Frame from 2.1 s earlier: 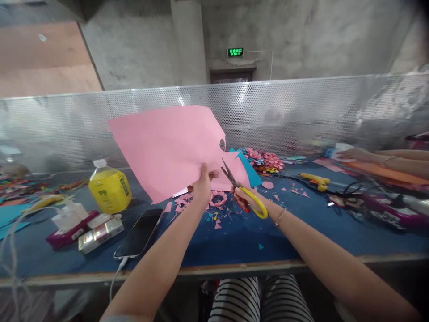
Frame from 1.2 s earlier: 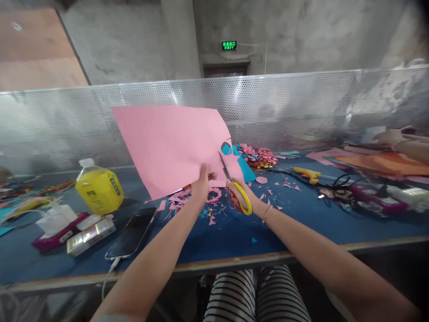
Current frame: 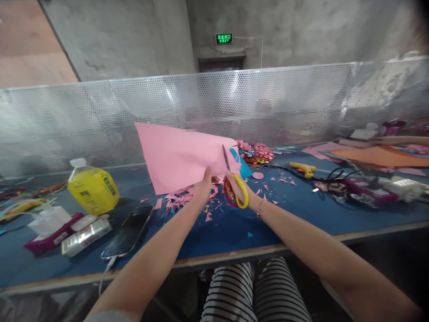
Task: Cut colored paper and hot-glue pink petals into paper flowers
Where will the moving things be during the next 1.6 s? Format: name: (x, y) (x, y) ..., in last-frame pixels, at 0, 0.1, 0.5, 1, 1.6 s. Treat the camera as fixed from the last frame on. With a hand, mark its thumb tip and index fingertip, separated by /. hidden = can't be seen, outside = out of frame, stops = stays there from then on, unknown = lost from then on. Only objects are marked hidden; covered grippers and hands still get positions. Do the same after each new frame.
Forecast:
large pink paper sheet: (186, 157) (188, 161) (194, 164) (195, 165) hidden

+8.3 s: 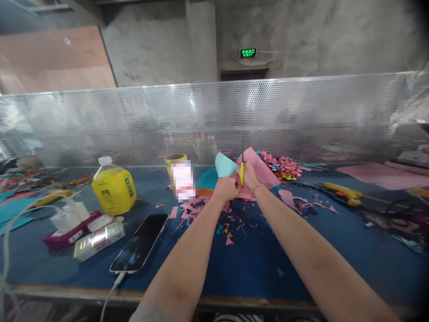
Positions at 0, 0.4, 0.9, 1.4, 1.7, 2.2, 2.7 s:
left hand: (238, 185)/(236, 187) (229, 174)/(220, 169) (226, 170)/(227, 178) (229, 171)/(228, 179) (222, 169)/(228, 171) (216, 185)/(209, 181) (219, 189)/(216, 184)
right hand: (234, 163)/(234, 158) (234, 168)/(238, 164) (230, 166)/(237, 165) (233, 167)/(238, 163) (235, 167)/(241, 164) (242, 170)/(247, 166) (241, 169)/(245, 165)

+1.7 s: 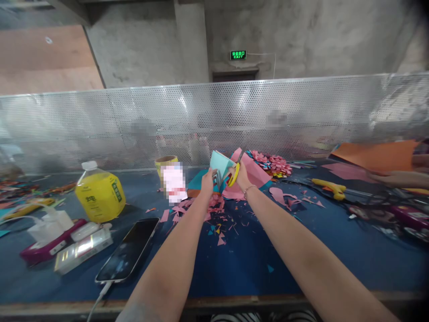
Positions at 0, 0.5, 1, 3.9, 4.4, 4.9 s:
yellow and red scissors: (236, 169) (241, 168) (240, 170) (229, 169) (253, 172) (287, 176)
large pink paper sheet: (255, 172) (256, 172) (255, 172) (252, 169) (251, 189) (251, 189)
teal paper sheet: (196, 181) (202, 180) (202, 179) hidden (207, 103) (236, 189)
light blue and peach paper stack: (221, 166) (225, 168) (224, 171) (220, 175) hidden hidden
left hand: (214, 170)/(220, 171) (209, 186)/(202, 182) (212, 189)/(209, 185) unknown

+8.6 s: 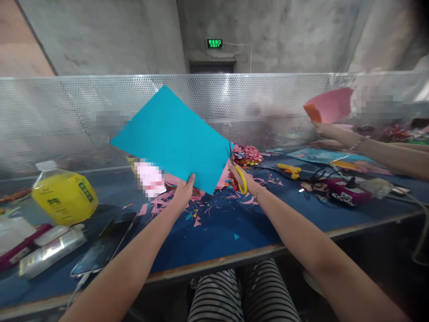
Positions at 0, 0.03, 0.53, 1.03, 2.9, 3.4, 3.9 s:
yellow and red scissors: (237, 172) (237, 172) (238, 172) (237, 172) (247, 182) (247, 178) (247, 176)
teal paper sheet: (174, 139) (174, 139) (176, 140) (174, 135) (202, 174) (203, 169) (202, 170)
left hand: (195, 174)/(195, 176) (195, 174)/(195, 177) (197, 175)/(199, 176) (193, 173)/(194, 182) (189, 179)/(185, 181) (196, 178)/(193, 173) (192, 174)/(192, 176)

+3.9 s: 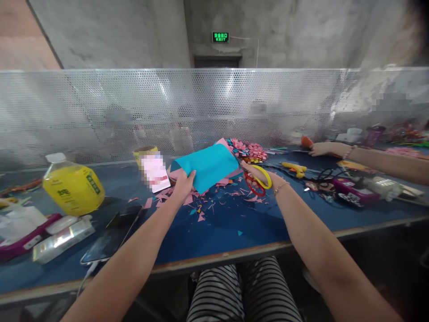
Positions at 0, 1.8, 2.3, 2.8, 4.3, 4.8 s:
yellow and red scissors: (251, 174) (250, 175) (258, 176) (256, 179) (255, 181) (254, 183)
teal paper sheet: (206, 166) (204, 168) (205, 169) (205, 171) (207, 175) (208, 177)
left hand: (196, 170)/(196, 172) (187, 166)/(188, 162) (188, 165)/(189, 164) (188, 164)/(188, 165) (191, 166)/(190, 168) (192, 168)/(191, 169)
right hand: (242, 161)/(245, 177) (240, 164)/(242, 178) (251, 174)/(251, 181) (248, 180)/(255, 185) (246, 186)/(253, 185) (247, 189)/(250, 188)

